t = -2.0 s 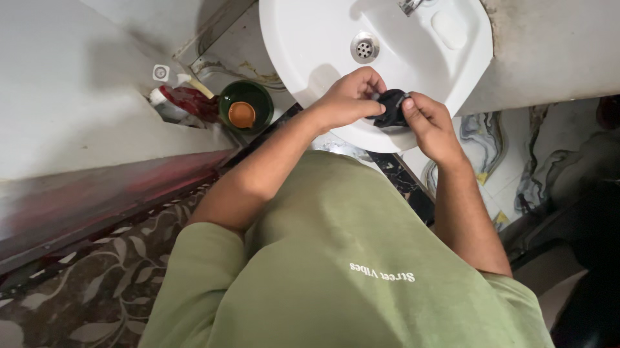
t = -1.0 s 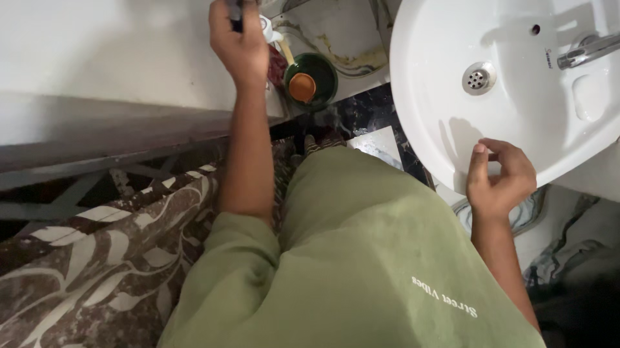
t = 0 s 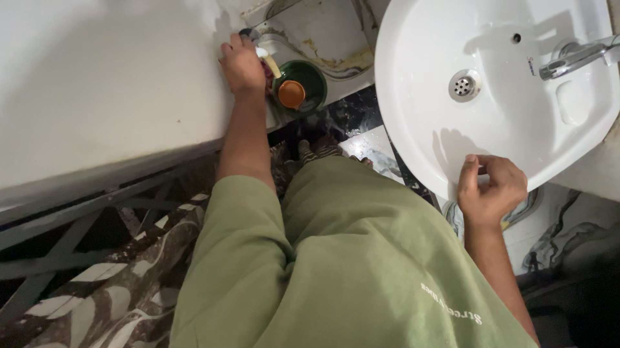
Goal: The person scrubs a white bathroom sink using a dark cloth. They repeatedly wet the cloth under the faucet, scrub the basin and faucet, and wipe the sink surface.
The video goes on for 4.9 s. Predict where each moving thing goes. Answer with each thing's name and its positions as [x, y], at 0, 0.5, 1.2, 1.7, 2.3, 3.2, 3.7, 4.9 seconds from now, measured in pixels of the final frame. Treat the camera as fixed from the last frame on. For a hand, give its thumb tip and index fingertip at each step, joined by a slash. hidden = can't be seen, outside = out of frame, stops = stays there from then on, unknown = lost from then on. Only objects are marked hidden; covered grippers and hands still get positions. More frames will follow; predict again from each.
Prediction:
dark cloth: [247, 36] [251, 51] [262, 46] [255, 45] [259, 41] [293, 82] [486, 142] [457, 177]
left hand: [247, 53]/[243, 42] [247, 60]/[246, 59] [256, 56]/[257, 53] [253, 57]/[252, 55] [255, 54]/[254, 49] [301, 76]/[294, 79] [469, 147]/[487, 128] [453, 136]/[453, 106]
right hand: [472, 161]/[473, 167] [474, 162]/[474, 167] [477, 163]/[476, 169] [475, 162]/[475, 171] [475, 161]/[475, 167] [479, 161]/[475, 166] [473, 161]/[481, 155] [466, 143]/[461, 129]

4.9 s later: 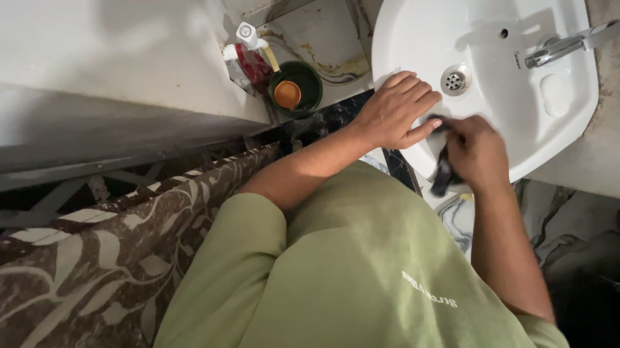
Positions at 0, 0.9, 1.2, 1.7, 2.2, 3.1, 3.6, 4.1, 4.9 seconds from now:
dark cloth: [445, 166] [438, 142] [436, 136] [543, 145] [573, 130] [532, 169] [526, 171] [457, 174] [422, 141]
left hand: [438, 123]/[437, 95] [437, 131]/[437, 109] [439, 125]/[440, 103] [436, 120]/[440, 107] [431, 118]/[435, 111] [424, 120]/[427, 117] [421, 117]/[424, 115] [423, 118]/[427, 113] [361, 91]/[360, 74]
right hand: [452, 134]/[447, 121] [431, 146]/[433, 136] [436, 148]/[434, 145] [533, 163]/[542, 148] [553, 152]/[568, 134] [511, 179]/[528, 170] [504, 186]/[519, 175] [444, 201]/[445, 178] [410, 167]/[413, 147]

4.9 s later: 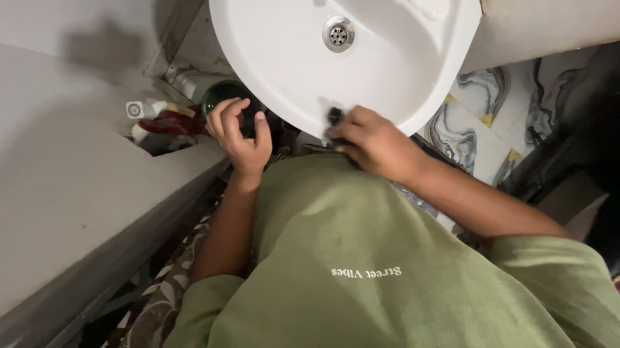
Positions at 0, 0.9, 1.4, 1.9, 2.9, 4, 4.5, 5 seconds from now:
dark cloth: [336, 124] [371, 124] [239, 67] [315, 111] [294, 102] [253, 39] [258, 4] outside
left hand: [259, 113]/[246, 102] [252, 113]/[242, 98] [247, 118]/[234, 106] [251, 114]/[244, 106] [263, 118]/[258, 103] [256, 50]/[238, 31] unknown
right hand: [342, 152]/[331, 135] [376, 148]/[364, 135] [245, 81]/[238, 65] [319, 129]/[314, 113] [294, 123]/[289, 108] [373, 100]/[375, 100] [375, 104]/[380, 104] [377, 103]/[382, 103]

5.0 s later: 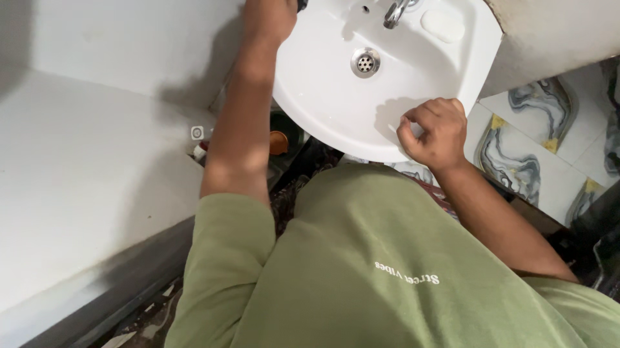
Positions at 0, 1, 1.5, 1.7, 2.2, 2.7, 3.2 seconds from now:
dark cloth: [301, 5] [298, 95] [305, 98] [287, 70] [295, 11] [288, 30] [281, 50]
left hand: outside [310, 112]/[289, 94] [309, 112]/[292, 95] [291, 83]/[275, 74] [291, 7]/[276, 0] unknown
right hand: [406, 122]/[411, 122] [409, 117]/[413, 121] [410, 119]/[414, 125] [410, 120]/[414, 125] [413, 128]/[418, 130] stops

